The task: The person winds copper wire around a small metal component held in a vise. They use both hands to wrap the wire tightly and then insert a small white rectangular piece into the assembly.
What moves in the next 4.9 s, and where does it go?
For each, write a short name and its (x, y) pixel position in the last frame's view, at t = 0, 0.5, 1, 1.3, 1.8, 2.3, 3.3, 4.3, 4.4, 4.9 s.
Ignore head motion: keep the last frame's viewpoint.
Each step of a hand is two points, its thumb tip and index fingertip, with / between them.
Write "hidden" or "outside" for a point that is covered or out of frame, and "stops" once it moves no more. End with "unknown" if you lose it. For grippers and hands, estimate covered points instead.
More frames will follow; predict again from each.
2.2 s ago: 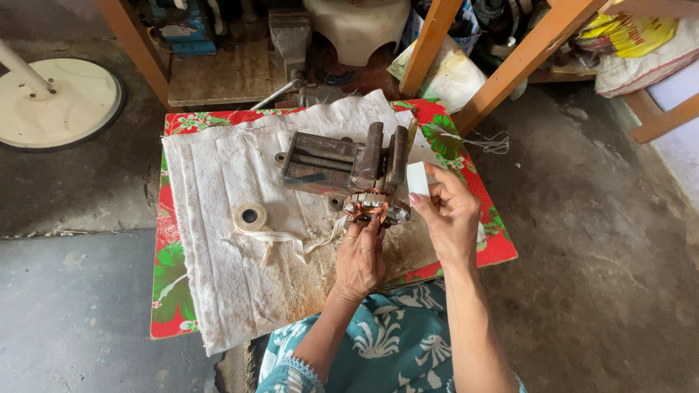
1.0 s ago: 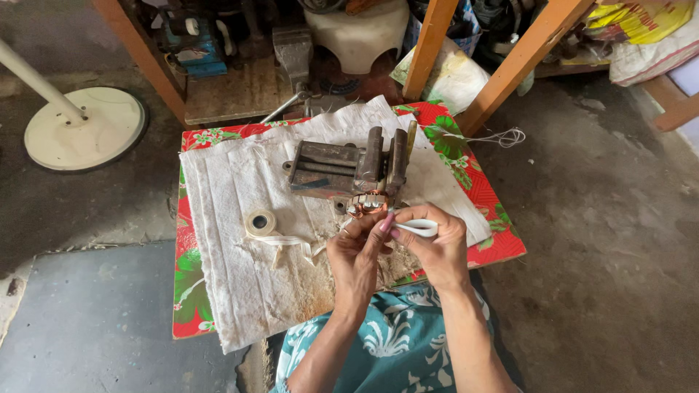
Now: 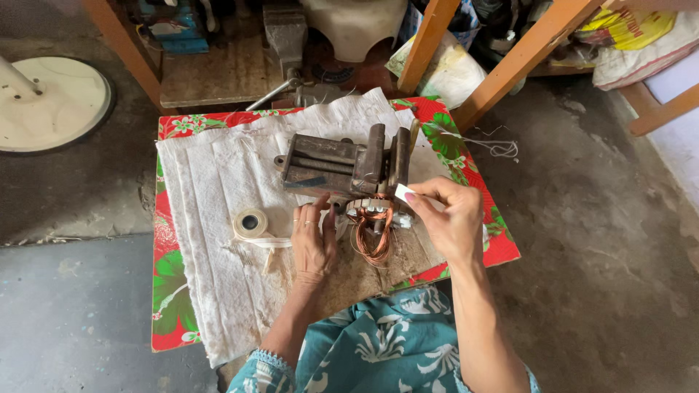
small white folded insulation strip: (405, 194) (402, 195) (395, 204) (397, 215) (393, 228) (408, 203) (394, 219) (407, 201) (404, 201) (397, 203)
left hand: (331, 209)/(328, 196) (330, 215)/(329, 211) (331, 215)/(330, 211) (331, 215)/(331, 211) (331, 215)/(331, 213) (333, 216)/(331, 214) (331, 216)/(331, 213) (332, 216)/(331, 214) (331, 214)/(331, 212) (378, 207)/(386, 188)
right hand: (408, 196)/(410, 190) (396, 196)/(396, 192) (386, 199)/(395, 197) (385, 207)/(395, 209) (385, 220)/(391, 220) (404, 201)/(411, 201) (383, 212)/(390, 209) (407, 199)/(413, 201) (405, 201)/(411, 202) (393, 207)/(398, 208)

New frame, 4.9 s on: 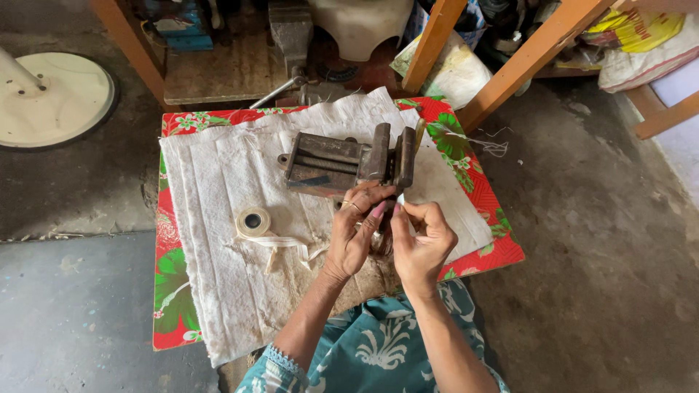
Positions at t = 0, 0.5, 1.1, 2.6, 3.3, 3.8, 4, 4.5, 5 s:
small white folded insulation strip: (402, 204) (398, 215) (398, 225) hidden (395, 216) (406, 210) (406, 212) (402, 216) (392, 231)
left hand: (383, 208)/(391, 189) (391, 210)/(398, 193) (399, 214)/(399, 194) (388, 228)/(393, 192) (388, 226)/(394, 197) (396, 228)/(392, 197) (396, 228)/(392, 197) (392, 230)/(393, 196) (395, 216)/(395, 195)
right hand: (398, 208)/(403, 209) (396, 218)/(400, 217) (398, 232)/(402, 224) (391, 207)/(398, 208) (394, 224)/(399, 220) (406, 203)/(409, 202) (406, 203)/(409, 200) (403, 205)/(404, 207) (398, 225)/(402, 219)

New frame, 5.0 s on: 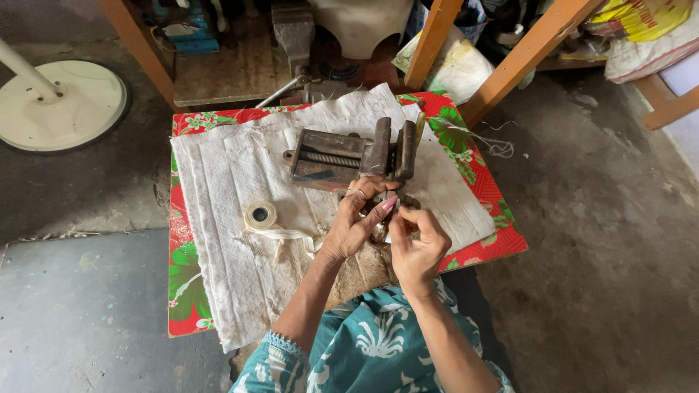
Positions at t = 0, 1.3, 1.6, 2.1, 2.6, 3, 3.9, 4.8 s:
small white folded insulation strip: (392, 222) hidden hidden (390, 218) (411, 220) (406, 197) (399, 205) (407, 205)
left hand: (395, 206)/(395, 186) (387, 213)/(390, 186) (389, 214)/(390, 188) (391, 216)/(393, 189) (398, 217)/(393, 189) stops
right hand: (398, 215)/(401, 210) (390, 199)/(395, 198) (388, 201)/(395, 196) (394, 204)/(397, 203) (411, 209)/(414, 208) (409, 195)/(410, 184) (401, 205)/(401, 200) (407, 195)/(408, 190)

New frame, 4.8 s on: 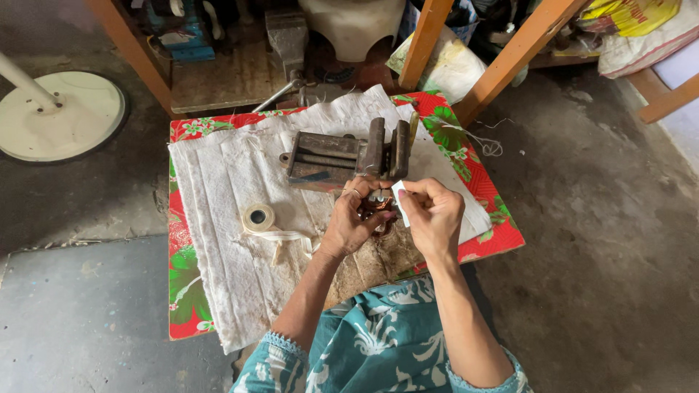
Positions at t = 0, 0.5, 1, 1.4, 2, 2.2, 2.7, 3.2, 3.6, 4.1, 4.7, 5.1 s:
small white folded insulation strip: (401, 202) (392, 191) (391, 207) (390, 220) (386, 220) (384, 220) (381, 219) (405, 213) (399, 203) (394, 206) (389, 222) (397, 193)
right hand: (401, 192)/(401, 187) (392, 196)/(396, 196) (386, 200)/(388, 199) (390, 210)/(393, 206) (382, 191)/(386, 189) (381, 197)/(386, 194) (387, 204)/(391, 200) (407, 201)/(408, 197) (399, 192)/(399, 189) (395, 192)/(393, 191) (393, 212)/(397, 206) (399, 193)/(403, 182)

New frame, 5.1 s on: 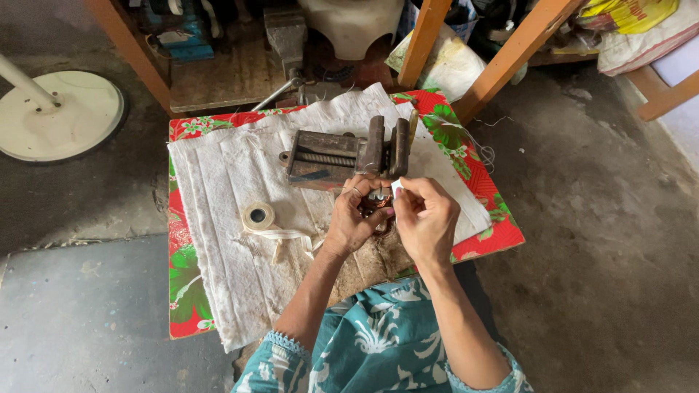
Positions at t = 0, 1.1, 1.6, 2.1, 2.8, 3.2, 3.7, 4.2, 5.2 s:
small white folded insulation strip: (396, 191) hidden (378, 225) (385, 236) (395, 191) (388, 187) (387, 215) (390, 190) hidden
left hand: (390, 213)/(387, 185) (387, 212)/(388, 184) (374, 214)/(391, 186) (395, 201)/(387, 184) (394, 211)/(386, 187) (389, 207)/(386, 185) (386, 208)/(387, 185) (389, 212)/(384, 186) (381, 210)/(383, 186)
right hand: (398, 191)/(402, 180) (383, 204)/(389, 203) (391, 208)/(394, 201) (390, 223)/(392, 214) (397, 187)/(399, 184) (389, 188)/(393, 182) (386, 208)/(390, 205) (390, 190)/(393, 183) (381, 198)/(386, 194)

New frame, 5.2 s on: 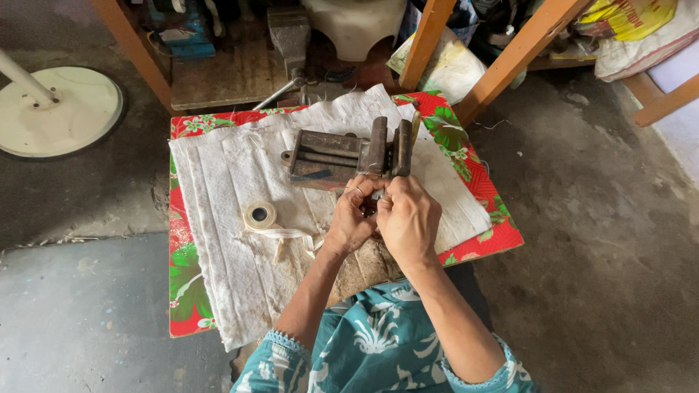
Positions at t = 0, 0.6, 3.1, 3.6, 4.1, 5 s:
small white folded insulation strip: hidden (385, 224) hidden hidden (289, 348) (446, 185)
right hand: (386, 197)/(392, 193) (414, 204)/(414, 192) (418, 180)/(409, 180) (414, 182)/(412, 176) (448, 175)/(449, 172) (450, 162)/(446, 164)

